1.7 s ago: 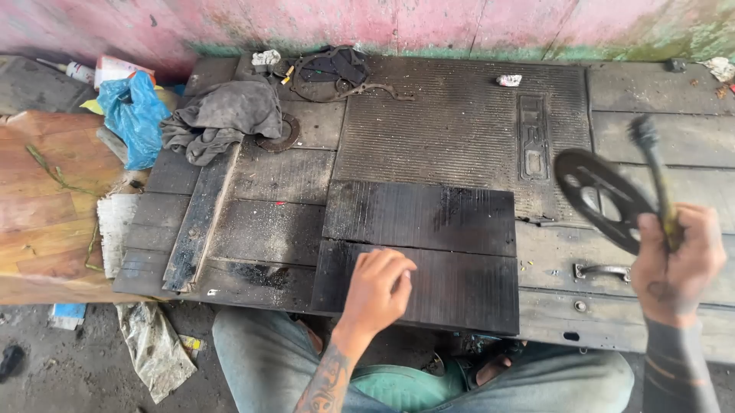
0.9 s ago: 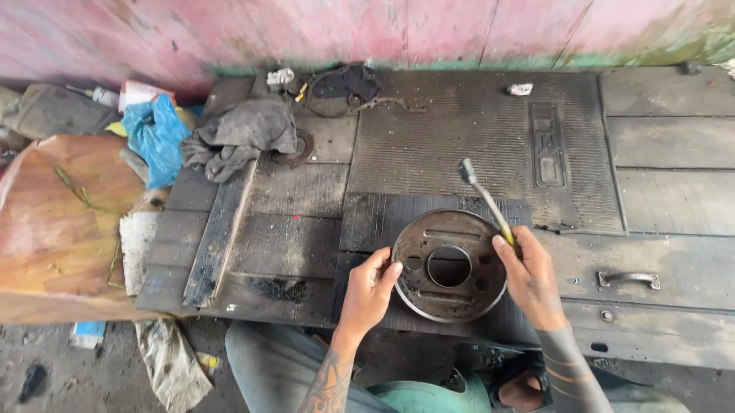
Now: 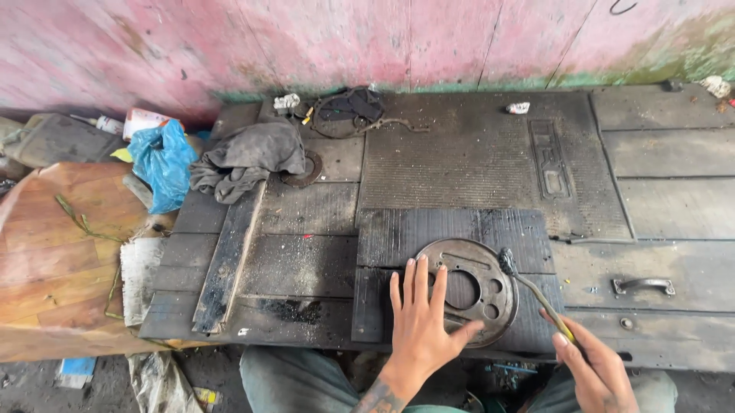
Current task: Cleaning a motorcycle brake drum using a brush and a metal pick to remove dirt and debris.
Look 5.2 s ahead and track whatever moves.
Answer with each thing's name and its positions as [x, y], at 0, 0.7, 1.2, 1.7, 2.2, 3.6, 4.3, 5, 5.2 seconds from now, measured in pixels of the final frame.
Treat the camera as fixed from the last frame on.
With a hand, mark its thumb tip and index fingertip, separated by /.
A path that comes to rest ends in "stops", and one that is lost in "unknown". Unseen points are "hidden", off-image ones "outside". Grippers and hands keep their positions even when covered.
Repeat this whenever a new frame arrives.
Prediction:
round metal brake drum plate with holes: [463, 291] [466, 292] [466, 293] [469, 294] [468, 294] [473, 302] stops
small brush with yellow handle: [540, 298] [538, 320] [536, 304] [504, 268] [496, 248] [477, 250] [502, 249] [469, 270] [467, 270]
left hand: [483, 323]/[443, 267] [488, 338]/[449, 267] [487, 340]/[449, 268] [488, 342]/[453, 271] [486, 341]/[451, 272] [476, 342]/[420, 294] [468, 333]/[419, 292] stops
right hand: [561, 336]/[545, 312] [561, 364]/[560, 328] [557, 344]/[550, 308] [532, 297]/[518, 273] [529, 259]/[513, 240] [493, 256]/[483, 238] [523, 248]/[517, 239] [483, 258]/[484, 248] [477, 257]/[481, 249]

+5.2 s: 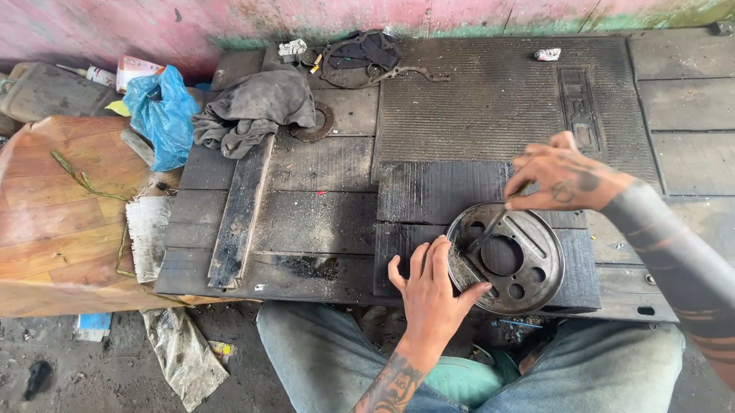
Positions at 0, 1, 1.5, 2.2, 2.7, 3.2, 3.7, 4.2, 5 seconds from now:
small brush with yellow handle: [493, 224] [490, 222] [489, 223] [523, 190] [526, 193] [551, 208] [511, 219] [517, 230] [553, 232]
left hand: [492, 283]/[445, 245] [490, 281]/[448, 244] [489, 280]/[448, 242] [488, 282]/[449, 244] [488, 282]/[451, 244] [487, 281]/[454, 244] [487, 284]/[452, 244] [486, 282]/[453, 246] [479, 281]/[467, 250]
right hand: [505, 210]/[507, 203] [493, 206]/[498, 206] [491, 209]/[491, 208] [539, 190]/[540, 180] [540, 192]/[543, 179] [565, 213]/[577, 202] [515, 226]/[516, 209] [541, 237]/[542, 223] [571, 247]/[572, 234]

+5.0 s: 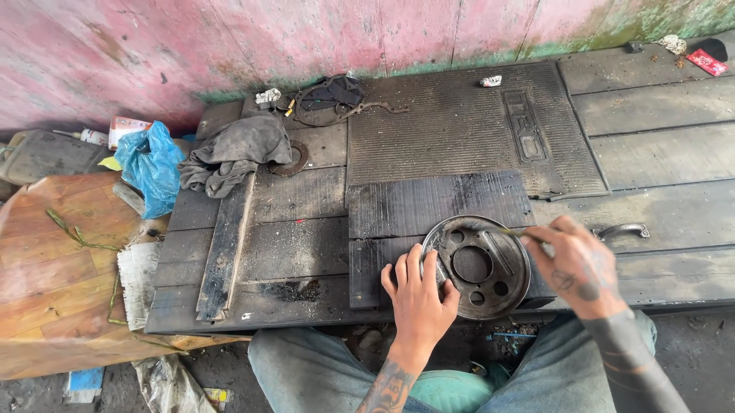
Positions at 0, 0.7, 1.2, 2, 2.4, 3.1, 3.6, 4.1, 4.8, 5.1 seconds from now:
round metal brake drum plate with holes: [474, 267] [475, 261] [474, 261] [471, 256] [471, 254] [469, 252] [466, 248] stops
small brush with yellow handle: [508, 232] [514, 223] [523, 228] [507, 231] [523, 233] [507, 229] [535, 231] [529, 216] [519, 240] [521, 246]
left hand: [447, 283]/[432, 255] [465, 290]/[449, 249] [469, 291]/[449, 250] [479, 296]/[445, 248] [481, 299]/[443, 248] [482, 297]/[442, 247] [462, 289]/[440, 250] [456, 290]/[441, 251] [458, 290]/[441, 251] [462, 290]/[439, 249]
right hand: [524, 242]/[525, 232] [528, 232]/[527, 229] [539, 237]/[546, 249] [519, 252]/[524, 251] [534, 254]/[537, 251] [519, 249]/[522, 244] [563, 238]/[552, 229] [521, 212]/[539, 205] [511, 249]/[524, 234] [518, 246]/[525, 236]

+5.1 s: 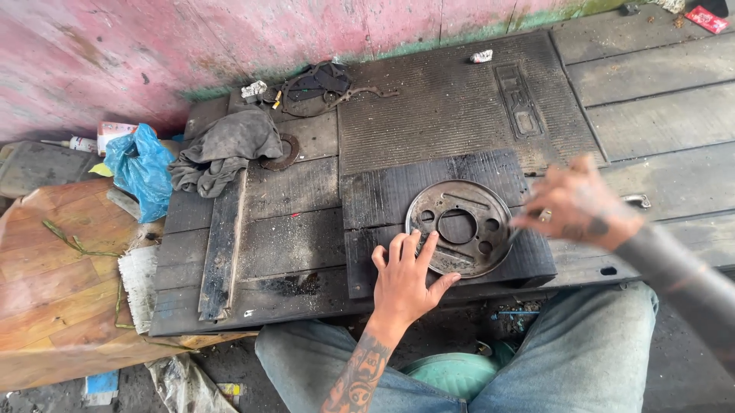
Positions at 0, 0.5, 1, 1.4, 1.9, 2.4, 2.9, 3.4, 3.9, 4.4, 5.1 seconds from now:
round metal brake drum plate with holes: [459, 228] [457, 227] [459, 227] [460, 225] [443, 229] [444, 237] stops
small brush with yellow handle: [516, 227] [529, 255] [553, 241] [529, 264] [543, 253] [509, 287] [498, 296] [532, 283] [523, 290] [493, 296] [490, 299]
left hand: [457, 275]/[433, 235] [458, 275]/[431, 236] [459, 274]/[433, 238] [458, 267]/[436, 238] [452, 253]/[427, 213] [450, 264]/[433, 216] [447, 269]/[436, 220] [441, 269]/[436, 219] stops
right hand: [512, 227]/[519, 216] [534, 259]/[548, 252] [559, 248]/[580, 236] [529, 268]/[549, 258] [542, 257]/[564, 254] [505, 281]/[526, 276] [494, 295]/[513, 292] [524, 285]/[546, 276] [517, 291]/[542, 283] [490, 295]/[512, 290] [483, 300]/[504, 292]

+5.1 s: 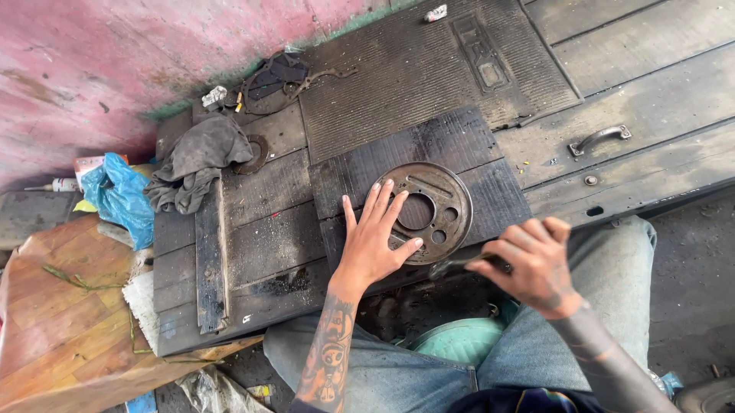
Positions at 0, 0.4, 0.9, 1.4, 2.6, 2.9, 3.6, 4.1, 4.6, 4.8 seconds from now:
small brush with yellow handle: [471, 263] [480, 266] [488, 257] [528, 232] [493, 255] [488, 258] [488, 256] [503, 244] [505, 237] [490, 249]
left hand: [419, 241]/[405, 192] [418, 243]/[411, 191] [446, 234]/[412, 194] [450, 242]/[419, 194] [446, 240]/[420, 192] [447, 242]/[419, 194] [441, 244]/[418, 193] [437, 243]/[415, 191] stops
right hand: [464, 264]/[485, 253] [476, 268]/[499, 255] [488, 253]/[507, 248] [527, 234]/[549, 227] [488, 260]/[507, 243] [485, 257]/[506, 250] [484, 257]/[503, 249] [497, 245]/[519, 237] [500, 235]/[521, 228] [484, 251]/[506, 238]

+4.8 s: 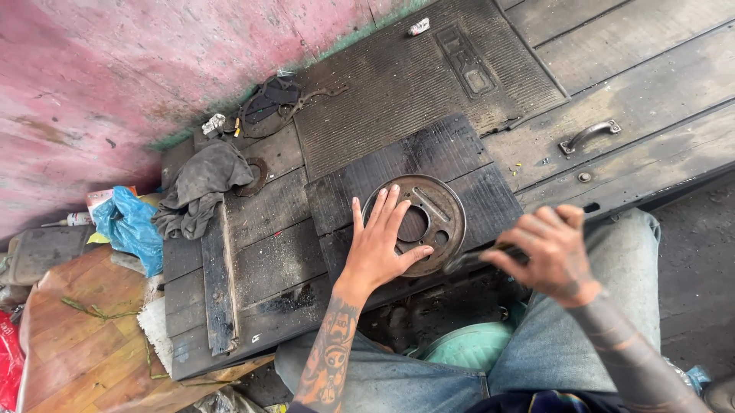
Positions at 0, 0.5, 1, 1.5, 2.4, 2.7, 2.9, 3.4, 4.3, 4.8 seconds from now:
small brush with yellow handle: [485, 254] [521, 242] [485, 267] [497, 258] [482, 268] [480, 274] [502, 261] [480, 276] [463, 291] [475, 280]
right hand: [479, 256]/[500, 241] [521, 242]/[545, 238] [480, 267]/[501, 260] [491, 261]/[514, 250] [481, 268]/[500, 262] [480, 277]/[502, 268] [501, 262]/[525, 259] [477, 278]/[499, 269] [464, 293]/[483, 287] [476, 282]/[498, 276]

